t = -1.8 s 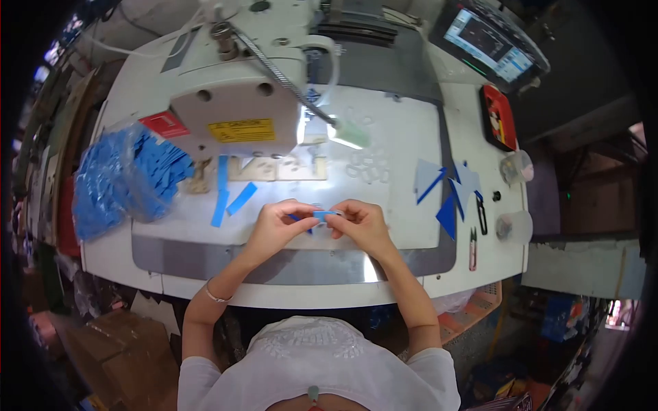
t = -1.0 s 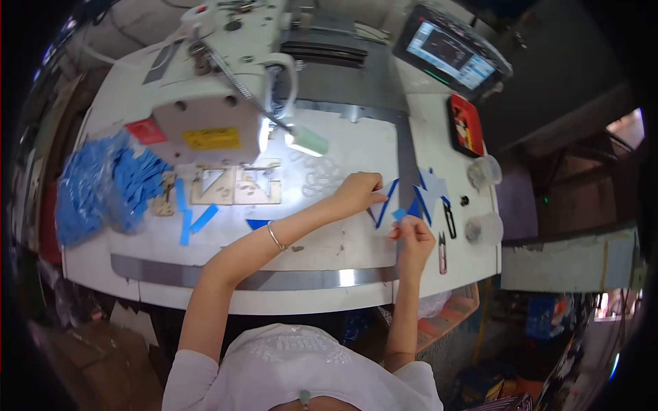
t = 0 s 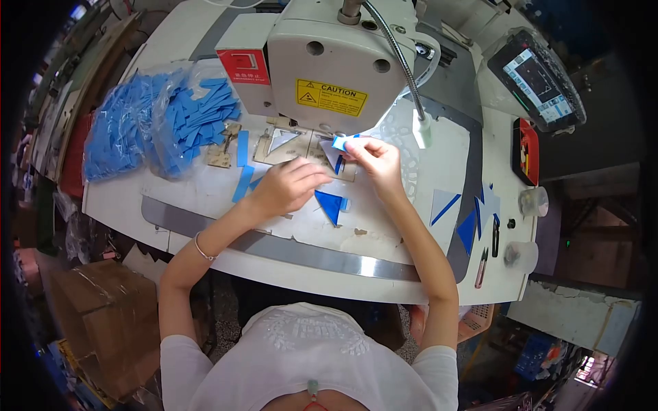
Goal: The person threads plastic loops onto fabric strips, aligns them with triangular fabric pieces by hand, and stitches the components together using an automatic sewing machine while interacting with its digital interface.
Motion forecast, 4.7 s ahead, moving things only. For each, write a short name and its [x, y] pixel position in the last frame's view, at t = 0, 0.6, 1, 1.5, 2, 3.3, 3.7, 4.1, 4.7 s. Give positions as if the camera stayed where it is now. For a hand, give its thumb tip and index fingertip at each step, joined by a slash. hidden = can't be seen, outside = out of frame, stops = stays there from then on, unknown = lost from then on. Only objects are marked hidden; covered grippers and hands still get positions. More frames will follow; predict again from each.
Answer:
blue triangular fabric piece: [333, 156] [337, 149] [340, 156] [342, 156] [338, 150] [341, 147] [326, 141] stops
left hand: [309, 184]/[327, 175] [319, 180]/[341, 164] [316, 171]/[340, 155] [318, 164]/[344, 148] [310, 160]/[329, 145] [316, 166]/[339, 145] [299, 160]/[319, 138] [294, 150]/[314, 137] [292, 154]/[304, 138]
right hand: [349, 146]/[346, 146] [348, 146]/[352, 148] [345, 149]/[359, 147] [353, 155]/[357, 138] [358, 164]/[344, 150] [347, 183]/[343, 158] [333, 171]/[328, 149] [333, 166]/[329, 147] [365, 153]/[368, 136]

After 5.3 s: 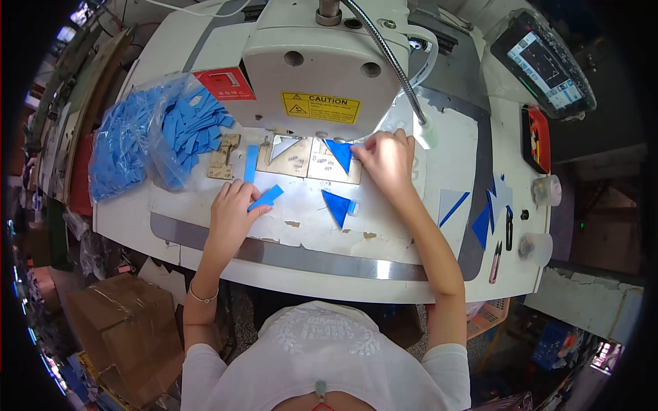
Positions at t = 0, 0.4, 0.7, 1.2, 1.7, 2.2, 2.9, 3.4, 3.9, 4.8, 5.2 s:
light blue fabric strip: [260, 186] [273, 194] [305, 192] [364, 220] [385, 197] [387, 198] [400, 191] [467, 216] [518, 280] [360, 205] [337, 146]
blue triangular fabric piece: [340, 153] [361, 216] stops
blue triangular fabric piece: [452, 206] [452, 206] [452, 206] [452, 206] [452, 206] [452, 206] [452, 206] [452, 206] [454, 213] [348, 188] [343, 155]
clear plastic loop: hidden hidden [398, 199] [407, 198] [385, 198] [375, 195] [385, 180] hidden hidden hidden hidden
left hand: [264, 210]/[255, 196] [265, 196]/[259, 190] [289, 196]/[286, 190] [338, 222]/[339, 218] [362, 195]/[361, 192] [359, 196]/[367, 188] [372, 181]/[378, 170] [427, 205]/[433, 195] [451, 214]/[449, 203] [333, 195]/[329, 182] [344, 196]/[342, 158]
right hand: [357, 149]/[370, 151] [389, 199]/[395, 188] [400, 209]/[405, 193] [411, 203]/[415, 191] [396, 187]/[387, 192] [382, 185]/[376, 190] [388, 180]/[385, 179] [448, 214]/[442, 214] [491, 261]/[486, 255] [361, 189]/[357, 186] [349, 144]/[348, 141]

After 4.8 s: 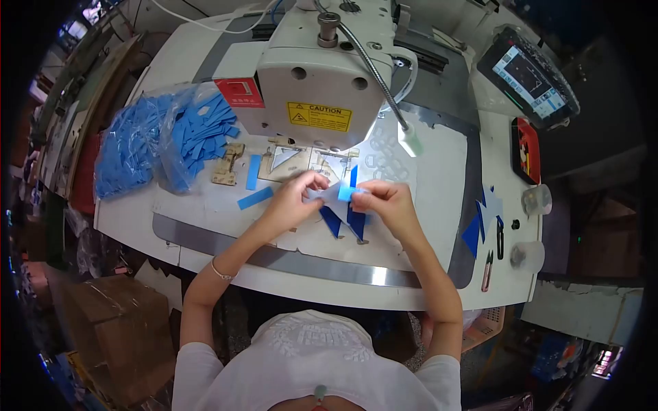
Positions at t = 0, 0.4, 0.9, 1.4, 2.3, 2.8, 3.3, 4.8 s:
light blue fabric strip: [347, 193] [336, 155] [342, 162] [344, 160] hidden hidden hidden hidden
blue triangular fabric piece: [341, 195] [338, 166] [339, 172] [341, 172] [337, 168] [340, 163] [340, 161] [327, 157]
left hand: [328, 202]/[325, 190] [338, 205]/[337, 169] [338, 201]/[340, 172] [334, 187]/[342, 164] [320, 180]/[331, 162] [320, 183]/[335, 160] [321, 181]/[336, 162] [300, 167]/[316, 151]
right hand: [354, 196]/[350, 194] [344, 156]/[343, 154] [348, 164]/[358, 167] [348, 167]/[358, 159] [358, 181]/[341, 165] [346, 195]/[340, 172] [347, 194]/[341, 173] [342, 172]/[343, 168]

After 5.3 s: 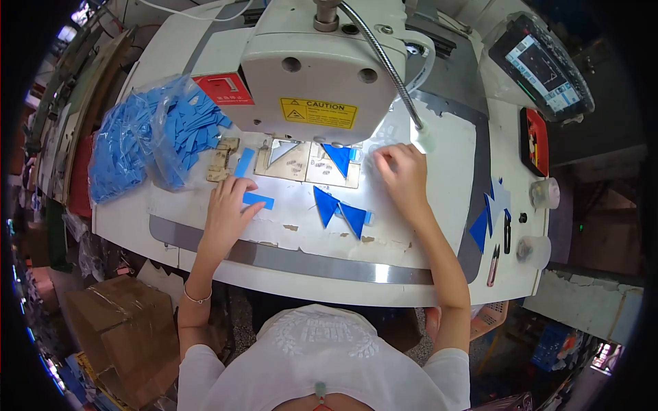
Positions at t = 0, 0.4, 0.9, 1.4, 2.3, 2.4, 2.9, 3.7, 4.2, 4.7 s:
light blue fabric strip: [353, 154] [356, 157] [360, 215] stops
light blue fabric strip: [257, 200] [257, 202] [297, 191] [344, 234] [373, 191] [375, 189] [398, 208] [517, 187] [525, 180] [378, 238]
blue triangular fabric piece: [339, 157] [343, 159] [351, 227] stops
blue triangular fabric piece: [479, 230] [479, 230] [479, 230] [479, 230] [479, 230] [479, 230] [479, 230] [481, 237] [448, 209] [342, 201]
pile of blue and grey fabric triangles: [497, 202] [497, 202] [497, 202] [497, 202] [497, 202] [497, 202] [497, 202] [484, 186] [483, 184] [438, 193]
clear plastic loop: hidden hidden [390, 192] [410, 196] [360, 196] [367, 193] hidden hidden hidden hidden
left hand: [258, 205]/[250, 186] [262, 205]/[251, 199] [292, 194]/[296, 188] [333, 239]/[338, 235] [353, 198]/[358, 188] [358, 201]/[365, 188] [365, 208]/[367, 187] [477, 238]/[487, 231] [447, 218]/[455, 204] [332, 216]/[342, 208]
right hand: [374, 157]/[380, 158] [357, 156]/[368, 161] [395, 201]/[399, 189] [409, 196]/[410, 190] [371, 192]/[370, 193] [372, 193]/[376, 194] [376, 211]/[376, 206] [503, 181]/[507, 185] [510, 177]/[511, 175] [381, 216]/[366, 218]

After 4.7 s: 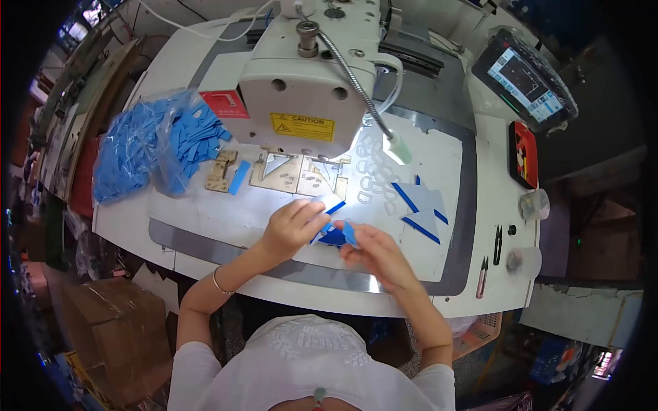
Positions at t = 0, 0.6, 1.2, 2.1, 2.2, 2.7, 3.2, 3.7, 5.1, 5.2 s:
light blue fabric strip: [349, 233] [318, 167] [333, 170] [335, 167] [333, 166] [339, 167] hidden hidden hidden hidden
blue triangular fabric piece: [328, 211] [323, 172] [329, 177] [332, 178] [332, 180] [333, 179] [329, 175] [330, 177] [317, 164] [319, 165]
left hand: [318, 224]/[327, 217] [329, 214]/[329, 180] [327, 207]/[332, 185] [326, 193]/[334, 172] [327, 193]/[335, 171] [323, 191]/[336, 170] [307, 188]/[320, 171] [310, 188]/[326, 168] [292, 182]/[309, 160] [292, 184]/[308, 162]
right hand: [363, 224]/[350, 226] [329, 167]/[330, 161] [341, 169]/[350, 172] [346, 166]/[350, 173] [344, 166]/[352, 174] [341, 159]/[344, 151] [350, 184]/[334, 172] [345, 194]/[333, 172] [326, 191]/[320, 172] [326, 192]/[320, 173]

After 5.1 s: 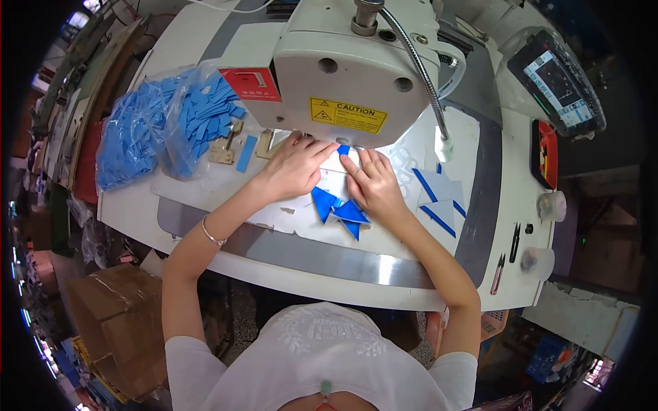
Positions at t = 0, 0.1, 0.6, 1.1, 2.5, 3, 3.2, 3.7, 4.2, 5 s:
light blue fabric strip: hidden hidden hidden hidden [367, 195] [379, 213] [380, 202] [367, 191] stops
blue triangular fabric piece: [343, 150] [346, 151] [346, 151] [346, 150] [385, 195] [397, 211] [388, 212] [379, 202] [376, 201] [371, 207]
pink-handled thread snips: [498, 274] [498, 274] [498, 274] [498, 274] [498, 274] [498, 274] [498, 274] [504, 252] [496, 259] [496, 259]
black thread snips: [514, 244] [514, 244] [514, 244] [514, 244] [514, 244] [514, 244] [514, 244] [514, 244] [522, 236] [389, 209]
left hand: [317, 168]/[335, 146] [316, 170]/[335, 147] [316, 152]/[333, 141] [311, 164]/[330, 149] [367, 201]/[378, 204] [379, 219]/[388, 205] [381, 209]/[390, 204] [366, 191]/[380, 194] [363, 189]/[371, 203] [361, 194]/[365, 210]
right hand: [352, 179]/[347, 158] [352, 180]/[347, 160] [358, 165]/[357, 152] [385, 179]/[387, 180] [391, 207]/[393, 202] [399, 228]/[401, 225] [492, 246]/[501, 244] [504, 253]/[505, 254] [520, 235]/[522, 239] [381, 211]/[398, 202]

